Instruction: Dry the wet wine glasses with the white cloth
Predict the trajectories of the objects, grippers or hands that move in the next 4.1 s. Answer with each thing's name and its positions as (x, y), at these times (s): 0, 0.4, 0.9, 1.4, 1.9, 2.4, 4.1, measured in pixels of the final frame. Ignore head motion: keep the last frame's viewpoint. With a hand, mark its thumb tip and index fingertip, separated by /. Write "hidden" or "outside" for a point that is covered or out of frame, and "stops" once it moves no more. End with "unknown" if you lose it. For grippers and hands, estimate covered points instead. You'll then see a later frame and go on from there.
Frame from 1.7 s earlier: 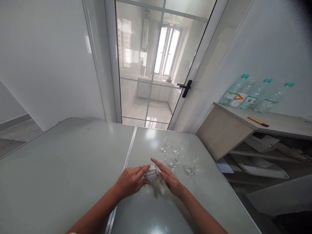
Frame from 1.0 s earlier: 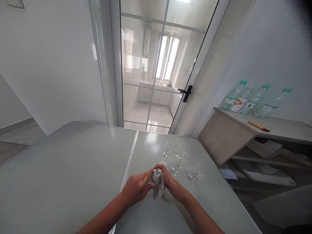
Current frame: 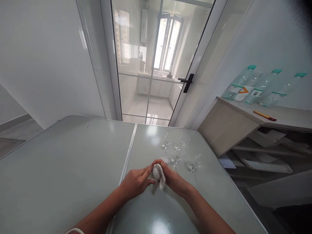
white cloth: (159, 175) (162, 177) (159, 172) (163, 176) (164, 171) (166, 162) (156, 163)
clear wine glass: (156, 172) (155, 176) (155, 170) (152, 178) (151, 176) (150, 176) (149, 173)
left hand: (153, 181)/(156, 165) (157, 185)/(159, 172) (151, 178)/(155, 164) (156, 182)/(158, 181) (156, 178)/(158, 174) (151, 177)/(155, 172) (150, 166)/(146, 171)
right hand: (163, 163)/(154, 165) (160, 172)/(154, 166) (164, 167)/(154, 156) (163, 185)/(155, 169) (156, 186)/(153, 170) (163, 180)/(154, 168) (162, 169)/(156, 160)

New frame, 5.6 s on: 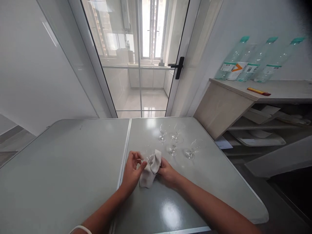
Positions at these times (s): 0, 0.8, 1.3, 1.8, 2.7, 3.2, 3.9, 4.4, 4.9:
white cloth: (151, 170) (152, 190) (151, 183) (154, 157) (150, 173) (159, 177) (152, 162) (153, 175) (175, 177)
clear wine glass: (145, 164) (148, 161) (145, 159) (153, 178) (140, 164) (147, 169) (145, 165) (141, 155) (144, 154)
left hand: (145, 161)/(141, 159) (141, 164)/(147, 152) (140, 162)/(145, 150) (150, 181)/(151, 166) (142, 170)/(135, 155) (146, 173)/(145, 160) (147, 172)/(142, 156) (145, 160)/(136, 149) (147, 159)/(140, 146)
right hand: (149, 170)/(148, 164) (151, 177)/(151, 179) (152, 172)/(149, 172) (152, 164)/(153, 161) (158, 153)/(152, 159) (152, 162)/(153, 160) (155, 166)/(152, 171) (157, 179)/(149, 172) (155, 180)/(144, 163)

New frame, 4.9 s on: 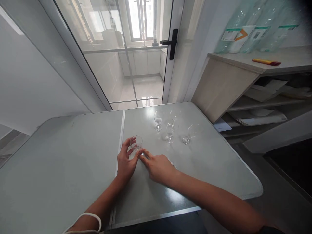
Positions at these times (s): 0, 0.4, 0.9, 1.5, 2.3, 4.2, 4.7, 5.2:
white cloth: (172, 164) (170, 168) (168, 173) (165, 179) (165, 179) (166, 180) (165, 181) (163, 182)
clear wine glass: (137, 146) (149, 134) (149, 136) (149, 136) hidden (155, 136) (100, 143) hidden
clear wine glass: (158, 121) (158, 121) (158, 121) (158, 121) hidden hidden (101, 136) hidden
clear wine glass: (170, 134) (170, 134) (170, 134) (170, 134) (170, 134) (160, 135) (104, 143) hidden
left hand: (141, 150)/(133, 138) (134, 150)/(133, 144) (136, 162)/(137, 168) (142, 167)/(142, 170) (167, 122)/(162, 114) (154, 127)/(157, 125) (90, 139)/(94, 138) unknown
right hand: (152, 169)/(139, 154) (158, 159)/(150, 144) (152, 188)/(153, 188) (156, 183)/(159, 182) (154, 181)/(156, 181) (152, 180)/(156, 184) (149, 183)/(156, 185) (149, 183)/(156, 186)

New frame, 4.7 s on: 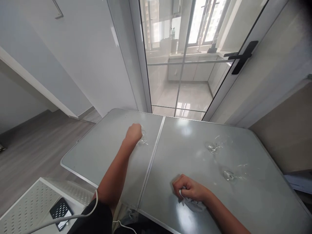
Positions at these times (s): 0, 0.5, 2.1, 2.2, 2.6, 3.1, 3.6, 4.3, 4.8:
white cloth: (194, 204) (192, 204) hidden (193, 205) (194, 206) (192, 206) (192, 205) (188, 167) (179, 157)
clear wine glass: (141, 138) hidden (130, 138) stops
clear wine glass: (143, 133) hidden (132, 131) stops
clear wine glass: (145, 140) hidden (137, 137) stops
clear wine glass: (214, 146) (214, 146) (214, 150) (207, 150) (180, 149) (149, 149) (121, 149) (121, 144) (121, 144)
clear wine glass: (233, 174) (233, 174) hidden hidden (155, 154) (130, 149) stops

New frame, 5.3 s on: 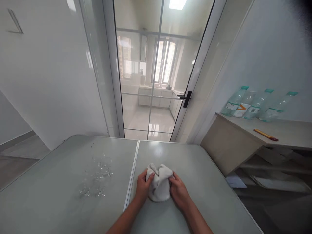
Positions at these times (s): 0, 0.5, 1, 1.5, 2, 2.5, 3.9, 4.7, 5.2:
white cloth: (159, 182) (165, 175) (163, 173) (167, 176) (166, 184) (166, 184) (164, 185) (166, 187) (164, 185)
clear wine glass: (98, 189) (98, 189) (98, 189) (98, 189) (98, 189) (98, 189) (158, 188) (161, 190) (160, 186)
left hand: (155, 172)/(154, 176) (151, 168)/(153, 166) (151, 170)/(151, 163) (148, 172)/(151, 171) (147, 184)/(148, 187) (105, 197)/(93, 191) (156, 195)/(159, 182) (162, 193)/(160, 198) (161, 194)/(159, 190)

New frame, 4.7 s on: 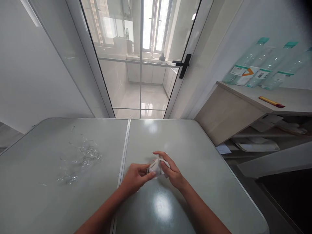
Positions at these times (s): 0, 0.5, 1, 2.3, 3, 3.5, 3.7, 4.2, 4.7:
white cloth: (158, 166) (156, 164) (157, 166) hidden (169, 150) (160, 170) (164, 170) (164, 171) (161, 160)
clear wine glass: (154, 168) (152, 164) (153, 167) (154, 168) (156, 163) (155, 174) (158, 175) (161, 174) (152, 161)
left hand: (154, 172)/(153, 175) (154, 172)/(152, 168) (156, 174)/(152, 166) (153, 174)/(153, 163) (154, 170)/(150, 163) (150, 177)/(146, 170) (151, 180)/(147, 171) (154, 178)/(153, 179) (150, 165)/(142, 165)
right hand: (162, 161)/(154, 155) (159, 155)/(153, 152) (160, 156)/(156, 157) unknown

